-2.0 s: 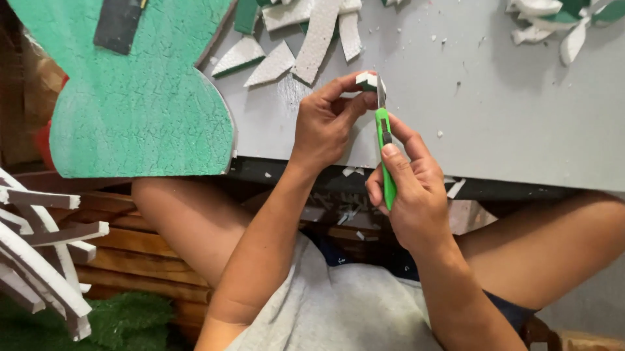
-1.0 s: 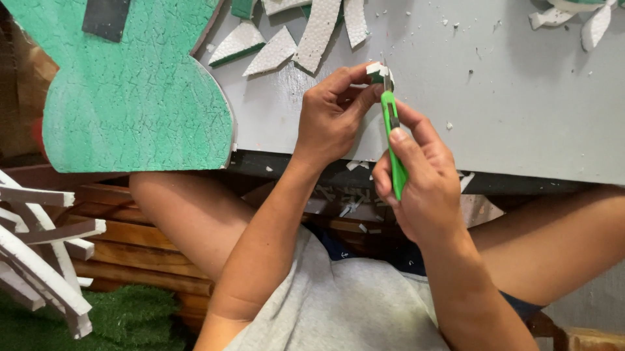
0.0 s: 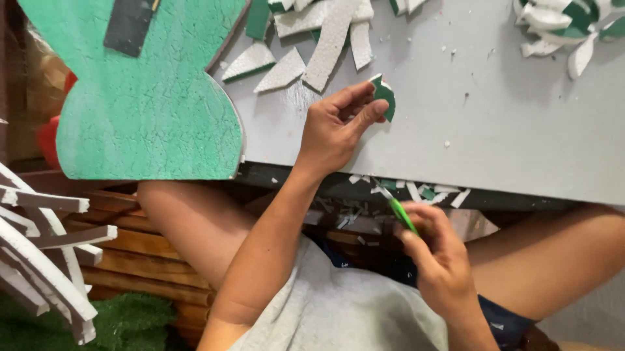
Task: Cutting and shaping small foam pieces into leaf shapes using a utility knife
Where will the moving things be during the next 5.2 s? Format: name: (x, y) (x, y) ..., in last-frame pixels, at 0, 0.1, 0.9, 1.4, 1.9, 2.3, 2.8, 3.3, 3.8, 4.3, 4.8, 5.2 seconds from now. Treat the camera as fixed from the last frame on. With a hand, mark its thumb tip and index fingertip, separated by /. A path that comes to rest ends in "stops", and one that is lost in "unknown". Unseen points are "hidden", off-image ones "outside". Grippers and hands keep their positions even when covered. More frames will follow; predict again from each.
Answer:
green utility knife: (401, 214) (444, 233) (455, 101) outside (439, 165) (420, 228) (454, 175) (477, 175) (446, 147) (414, 124) (410, 109) (407, 110)
small green foam leaf: (385, 98) (385, 100) (382, 106) outside (485, 42) stops
green and white foam strip: (329, 46) (329, 46) (329, 46) (329, 46) (329, 46) (329, 46) (336, 23) (381, 95) (403, 108) (400, 105) stops
left hand: (384, 110)/(378, 88) (382, 112)/(378, 88) (372, 109)/(382, 92) (383, 116)/(388, 100) (375, 155)/(378, 151) (373, 143)/(362, 106) (340, 74)/(327, 44) (373, 106)/(372, 85) (394, 121)/(395, 99) (392, 121)/(396, 97) (395, 116)/(393, 106) (394, 112)/(391, 108)
right hand: (415, 229)/(414, 210) (425, 237)/(426, 213) (421, 109)/(415, 103) (586, 3)/outside (445, 184)/(438, 152) (414, 243)/(391, 239) (442, 191)/(436, 197) (456, 184)/(442, 161) (439, 168)/(448, 123) (419, 150)/(414, 112) (418, 136)/(416, 104) (424, 134)/(416, 105)

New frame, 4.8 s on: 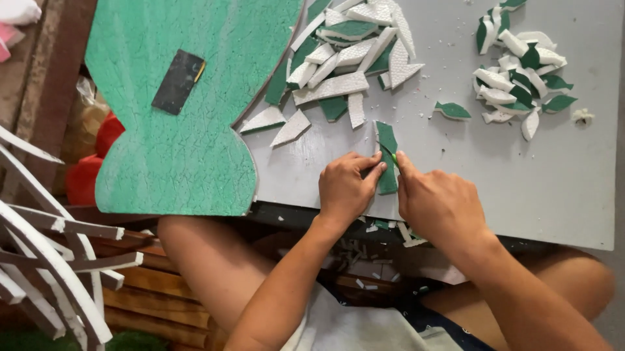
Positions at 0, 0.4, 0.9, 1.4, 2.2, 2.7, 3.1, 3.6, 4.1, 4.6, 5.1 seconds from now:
green utility knife: (395, 160) (393, 161) (457, 192) (435, 167) (422, 188) (417, 180) (419, 179) (416, 170) (414, 179) (448, 259) (467, 179)
green and white foam strip: (387, 156) (387, 154) (390, 140) (390, 140) (408, 152) (410, 150) (411, 148) (411, 149) (411, 154) (407, 160) (411, 162)
pointed green foam offcut: hidden hidden (381, 174) (359, 163) (325, 147) stops
left hand: (384, 165)/(382, 157) (383, 162)/(381, 158) (376, 164)/(375, 148) (367, 151)/(357, 125) (390, 168)/(406, 153) (392, 168)/(410, 155) (392, 168)/(413, 154) (393, 167)/(412, 153) (397, 169)/(413, 154) (396, 167)/(406, 144) (396, 170)/(409, 145)
right hand: (402, 181)/(401, 156) (407, 180)/(400, 156) (463, 212)/(453, 192) (423, 181)/(420, 161) (418, 206)/(425, 171) (414, 206)/(419, 169) (417, 206)/(423, 169) (416, 196)/(419, 162) (413, 198)/(415, 164) (447, 276)/(442, 255) (461, 194)/(445, 195)

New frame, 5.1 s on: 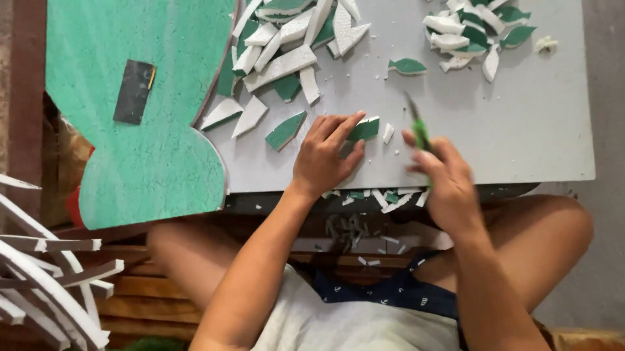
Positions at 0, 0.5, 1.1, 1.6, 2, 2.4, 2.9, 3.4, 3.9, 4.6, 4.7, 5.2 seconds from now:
green utility knife: (421, 136) (421, 136) (373, 144) (370, 139) (372, 136) (372, 138) (374, 135) (374, 132) (390, 154) (397, 152) stops
left hand: (358, 141)/(363, 113) (358, 140)/(360, 118) (356, 135)/(357, 118) (356, 136)/(359, 121) (355, 134)/(360, 122) (355, 133)/(359, 125) (356, 134)/(358, 126) (356, 134)/(357, 129) (357, 135)/(356, 132) (359, 132)/(356, 114) stops
right hand: (416, 152)/(404, 157) (419, 155)/(415, 147) (385, 172)/(373, 140) (388, 170)/(374, 137) (390, 167)/(376, 136) (390, 168)/(376, 135) (391, 167)/(379, 136) (389, 161)/(379, 132) (403, 182)/(395, 152) (410, 168)/(400, 144) stops

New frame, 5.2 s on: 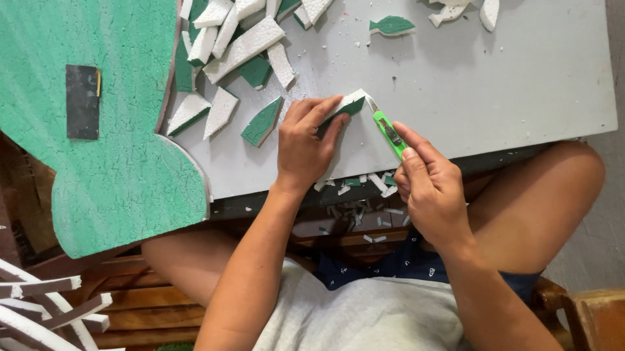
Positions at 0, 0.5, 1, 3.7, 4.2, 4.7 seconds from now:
green utility knife: (391, 136) (381, 124) (380, 131) (377, 73) stops
green and white foam strip: (350, 104) (348, 103) (349, 105) (357, 91) (357, 94) (356, 97)
right hand: (408, 152)/(392, 124) (400, 142)/(381, 117) (399, 150)/(380, 122) (362, 104)/(361, 91) (363, 107)/(361, 91) (360, 111)/(360, 93)

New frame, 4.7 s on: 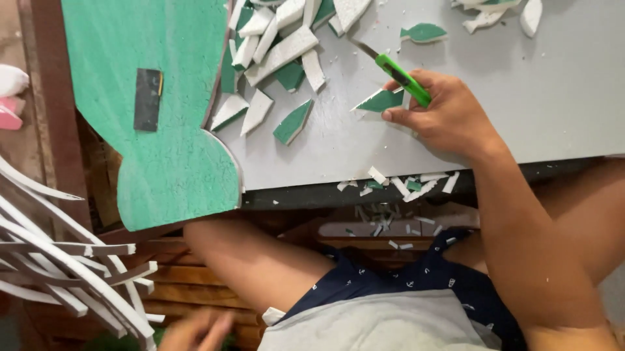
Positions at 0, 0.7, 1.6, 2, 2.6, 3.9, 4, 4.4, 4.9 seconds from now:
green utility knife: (401, 78) (438, 57) (401, 118) (397, 113) (390, 111) (380, 106) (378, 108) (373, 110) (371, 108)
green and white foam strip: (381, 100) (372, 84) (368, 83) (369, 83) (368, 83) (364, 85) stops
left hand: (230, 317)/(222, 335) (373, 95)/(367, 68) (365, 89)/(361, 75) (365, 91)/(360, 77) (366, 92)/(361, 79) (358, 96)/(335, 78) (355, 96)/(333, 78) stops
right hand: (384, 113)/(386, 96) (445, 78)/(421, 66) (404, 120)/(394, 97) (400, 116)/(389, 93) (394, 117)/(387, 91) (383, 120)/(378, 91) (382, 122)/(377, 91) (376, 125)/(370, 96) (375, 121)/(370, 93)

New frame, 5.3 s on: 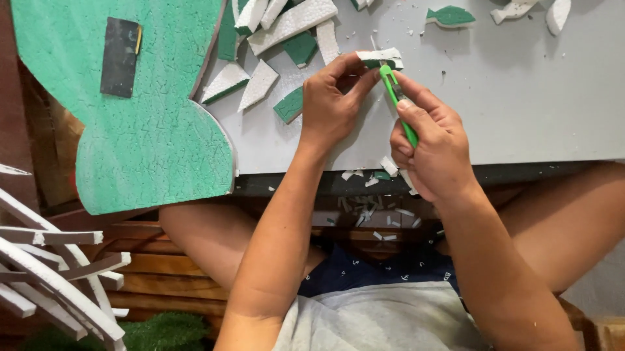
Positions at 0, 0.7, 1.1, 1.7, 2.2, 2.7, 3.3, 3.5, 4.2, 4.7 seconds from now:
green utility knife: (396, 98) (389, 102) (387, 103) (383, 97) (386, 155) (495, 202) (460, 173) (417, 235) (397, 99) (397, 103)
green and white foam strip: (381, 59) (382, 64) (383, 66) (388, 69) (382, 68) (377, 66) (368, 58) (375, 63) stops
thin white foam sliver: hidden (380, 53) (382, 52) (392, 52) (404, 77) (464, 202) (463, 154) (406, 210) stops
left hand: (379, 73)/(376, 67) (375, 72)/(376, 60) (373, 74)/(375, 61) (372, 77)/(376, 62) (380, 73)/(378, 64) (370, 72)/(358, 72) (360, 71)/(368, 46) (373, 77)/(371, 56) (375, 74)/(363, 53) (377, 77)/(362, 55)
right hand: (401, 104)/(391, 74) (394, 108)/(383, 81) (392, 110)/(381, 81) (388, 100)/(374, 75) (392, 155)/(373, 121) (502, 223)/(489, 189) (448, 193)/(460, 177) (416, 254)/(430, 248) (401, 122)/(399, 78) (398, 119)/(393, 77)

